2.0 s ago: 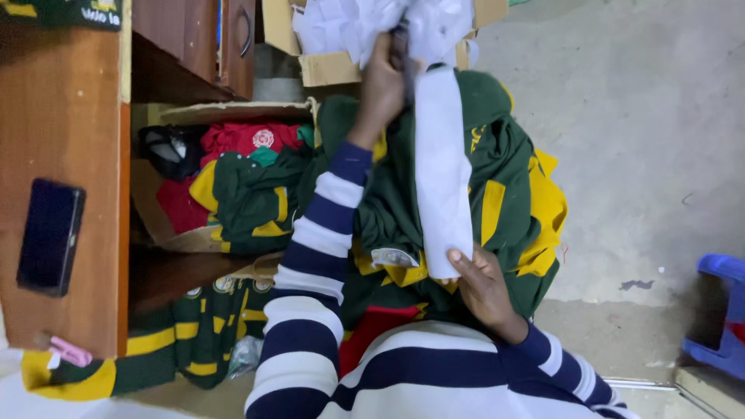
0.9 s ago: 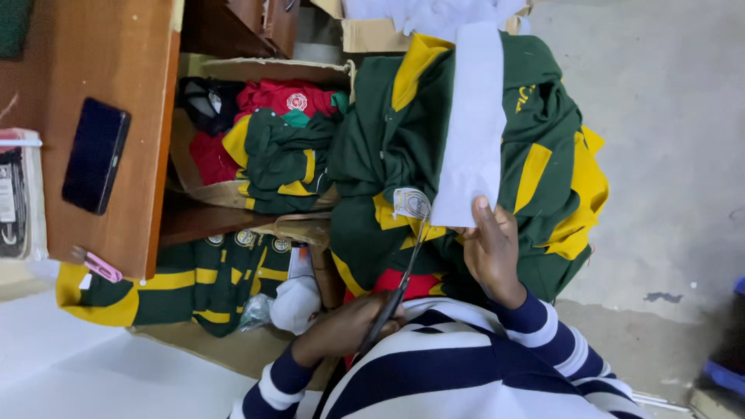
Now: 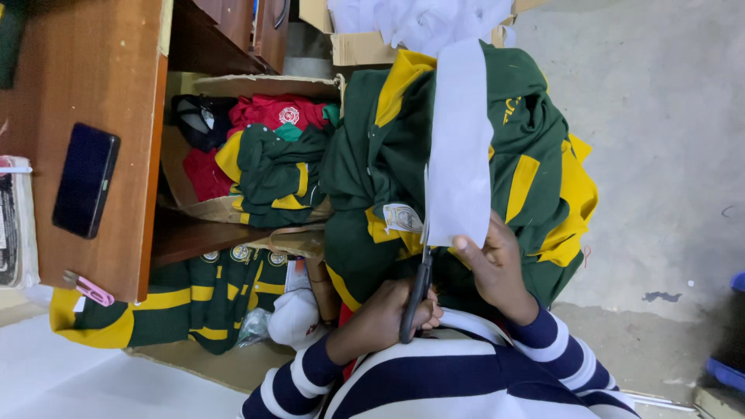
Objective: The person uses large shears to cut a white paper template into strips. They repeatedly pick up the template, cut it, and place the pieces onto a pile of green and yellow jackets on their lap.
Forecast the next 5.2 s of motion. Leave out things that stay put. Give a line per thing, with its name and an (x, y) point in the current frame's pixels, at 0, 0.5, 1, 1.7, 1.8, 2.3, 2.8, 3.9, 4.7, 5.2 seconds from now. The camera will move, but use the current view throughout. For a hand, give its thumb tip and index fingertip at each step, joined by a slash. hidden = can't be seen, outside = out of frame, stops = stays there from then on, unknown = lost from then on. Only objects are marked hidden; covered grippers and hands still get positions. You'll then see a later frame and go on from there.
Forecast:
large black-handled shears: (426, 250) (423, 244) (424, 230) (395, 163) (385, 145) (393, 20) (329, 72) (325, 189) (349, 201) (393, 253)
plain white paper strip: (460, 145) (444, 138) (444, 154) (430, 179) (429, 181) (523, 88) (465, 12) hidden hidden hidden
narrow white backing strip: hidden hidden hidden hidden hidden (422, 168) (404, 183) (426, 154) (446, 124) (457, 119)
green and yellow jacket: (396, 140) (383, 139) (381, 151) (380, 142) (379, 145) (456, 166) (443, 159) (397, 151) (383, 151) (383, 168)
left hand: (436, 311)/(435, 321) (440, 327)/(450, 315) (445, 293)/(455, 291) (405, 215)/(421, 227) (402, 197)/(418, 211) (423, 87)/(414, 71) (383, 110)/(377, 99) (383, 218)/(362, 206) (389, 259)/(376, 241) (382, 306)/(373, 303)
right hand: (462, 243)/(460, 244) (451, 218)/(457, 245) (453, 234)/(453, 269) (462, 264)/(466, 286) (462, 262)/(466, 285) (539, 151)/(526, 169) outside/(483, 22) (501, 89)/(499, 83) (395, 204)/(399, 198) (453, 170)/(435, 178)

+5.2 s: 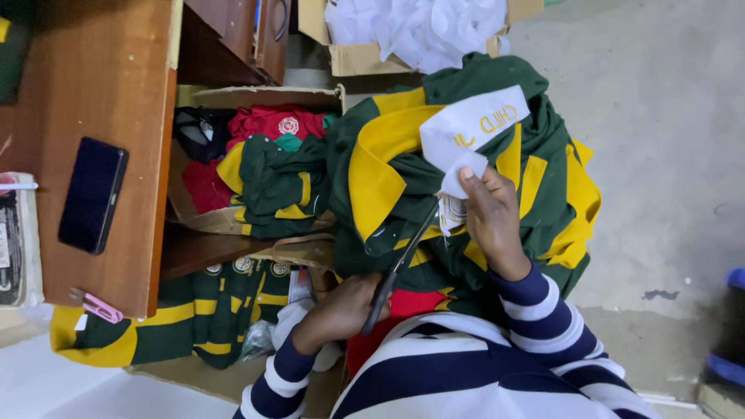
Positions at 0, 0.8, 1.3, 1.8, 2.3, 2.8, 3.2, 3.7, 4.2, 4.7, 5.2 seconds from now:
large black-handled shears: (404, 258) (407, 242) (388, 274) (412, 259) (405, 285) (430, 273) (433, 273) (432, 260) (445, 257) stops
narrow white backing strip: (468, 126) (479, 142) (507, 183) (513, 192) (514, 207) (507, 217) (502, 222) (480, 233) (493, 237) (488, 235) (482, 238)
green and yellow jacket: (396, 175) (408, 174) (426, 175) (429, 177) (435, 187) (431, 193) (431, 194) (424, 193) stops
left hand: (395, 312)/(386, 310) (383, 294)/(374, 284) (352, 314)/(354, 307) (375, 306)/(376, 304) (385, 338)/(380, 324) (420, 324)/(393, 311) (396, 320)/(397, 304) (428, 320)/(406, 302) (405, 301)/(412, 264) (413, 302)/(413, 253) (398, 303)/(403, 284)
right hand: (466, 176)/(447, 183) (480, 207)/(456, 218) (467, 219)/(464, 236) (456, 246)/(490, 267) (464, 263)/(488, 288) (447, 290)/(476, 304) (446, 288)/(463, 302) (433, 288)/(440, 295) (436, 288)/(437, 293) (440, 295)/(435, 289) (472, 262)/(468, 259)

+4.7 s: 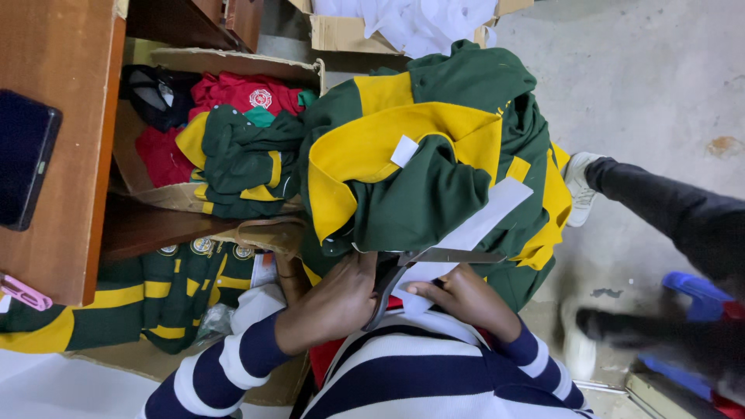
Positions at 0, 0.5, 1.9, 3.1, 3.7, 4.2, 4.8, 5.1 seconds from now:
large black-handled shears: (419, 255) (420, 254) (426, 258) (391, 247) (374, 83) (119, 41) (340, 126) (334, 135)
narrow white backing strip: (466, 236) (461, 240) (454, 248) (389, 259) (497, 272) (491, 241) (472, 117) (462, 58)
green and yellow jacket: (407, 186) (407, 186) (400, 187) (391, 177) (414, 144) (167, 75) (244, 143) (244, 143)
left hand: (385, 301)/(389, 250) (369, 300)/(375, 281) (369, 297)/(375, 273) (383, 324)/(383, 280) (398, 143)/(342, 98) (94, 73)/(43, 65) (361, 171)/(353, 171) (369, 169)/(357, 160)
right hand: (413, 294)/(408, 287) (450, 264)/(445, 261) (410, 267)/(428, 291) (417, 280)/(415, 279) (547, 201)/(552, 220) (516, 154)/(511, 142) unknown

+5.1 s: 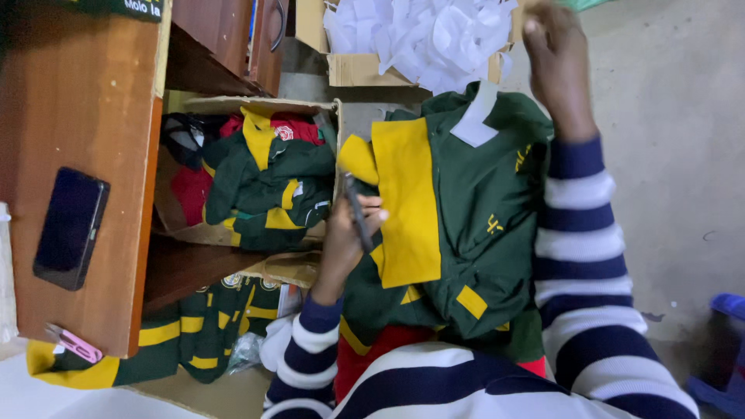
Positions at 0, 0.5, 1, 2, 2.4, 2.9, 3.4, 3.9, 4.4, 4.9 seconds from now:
large black-handled shears: (350, 186) (397, 157) (439, 187) (380, 183) (393, 196) (317, 229) (315, 166) (354, 175) (349, 216) (386, 247)
narrow white backing strip: (477, 114) (477, 114) (544, 149) (630, 159) hidden hidden hidden hidden hidden hidden
green and yellow jacket: (454, 198) (479, 194) (503, 215) (513, 207) (527, 211) (509, 201) (520, 189) (528, 170) (519, 163) (523, 194)
white sheet with yellow lettering: hidden hidden hidden (472, 267) (476, 261) (410, 219) (424, 209) (480, 182) (452, 193) (452, 232)
left hand: (385, 218)/(374, 207) (464, 226)/(460, 211) (480, 242)/(462, 225) (444, 257)/(441, 228) (440, 247)/(446, 230) (413, 273)/(409, 221) (393, 220)/(378, 191) (430, 235)/(425, 202) (394, 270)/(407, 234) (447, 317)/(442, 287)
right hand: (523, 40)/(523, 22) (474, 254)/(481, 207) (569, 236)/(558, 214) (629, 205)/(618, 198) (499, 265)/(501, 210) (542, 87)/(541, 84) (458, 290)/(456, 279) (498, 223)/(489, 208) (485, 227)/(491, 211) (480, 159)/(491, 146)

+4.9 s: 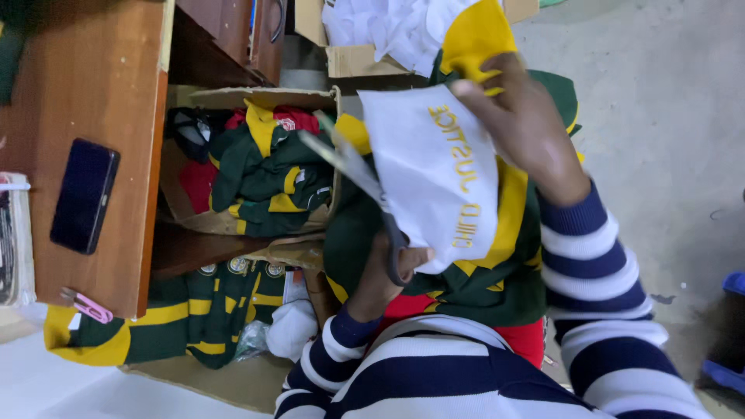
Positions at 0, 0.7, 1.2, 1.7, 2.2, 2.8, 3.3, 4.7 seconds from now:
large black-handled shears: (375, 192) (363, 198) (507, 221) (554, 291) (424, 150) (421, 291) (466, 259) (434, 128)
green and yellow jacket: (501, 128) (502, 141) (488, 106) (464, 108) (478, 106) (473, 109) (476, 107) (516, 130)
white sheet with yellow lettering: (436, 172) (439, 135) (482, 106) (512, 131) (524, 137) (525, 135) (527, 142) (470, 167)
left hand: (435, 254)/(431, 230) (402, 219)/(389, 219) (452, 226)/(450, 215) (512, 259)/(509, 251) (456, 202)/(452, 191) (409, 345)/(402, 347) (463, 315)/(453, 323) (443, 183)/(446, 188)
right hand: (458, 96)/(470, 90) (470, 49)/(493, 68) (485, 145)/(480, 151) (491, 219)/(478, 227) (522, 221)/(508, 206) (534, 213)/(514, 188) (528, 225)/(508, 202) (487, 256)/(467, 256)

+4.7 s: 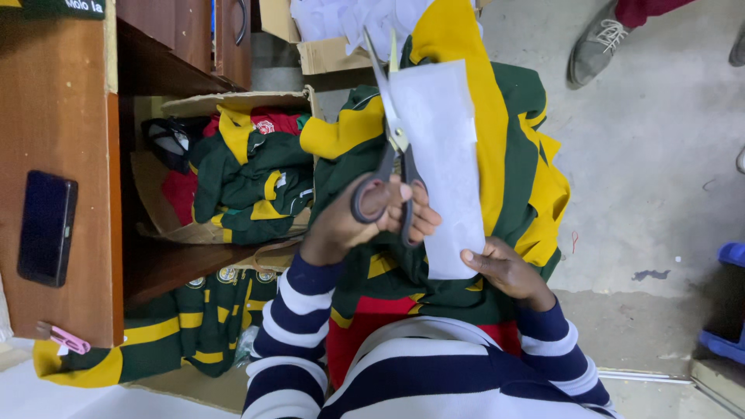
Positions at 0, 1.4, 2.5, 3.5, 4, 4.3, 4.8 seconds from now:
large black-handled shears: (397, 136) (328, 153) (347, 174) (376, 199) (403, 272) (399, 256) (402, 234)
green and yellow jacket: (489, 128) (449, 126) (437, 131) (443, 127) (443, 106) stops
white sheet with yellow lettering: (445, 169) (473, 210) (468, 201) (476, 185) (520, 156) (521, 151) (505, 165)
left hand: (410, 193)/(415, 197) (385, 217)/(379, 197) (394, 234)/(385, 218) (396, 247)/(382, 228) (390, 319)/(382, 297) (383, 310)/(378, 289) (388, 282)/(376, 254)
right hand: (466, 260)/(446, 260) (559, 196)/(550, 184) (728, 21)/outside (385, 233)/(392, 210) (484, 190)/(465, 195) (480, 199)/(472, 213) (446, 206)/(447, 223)

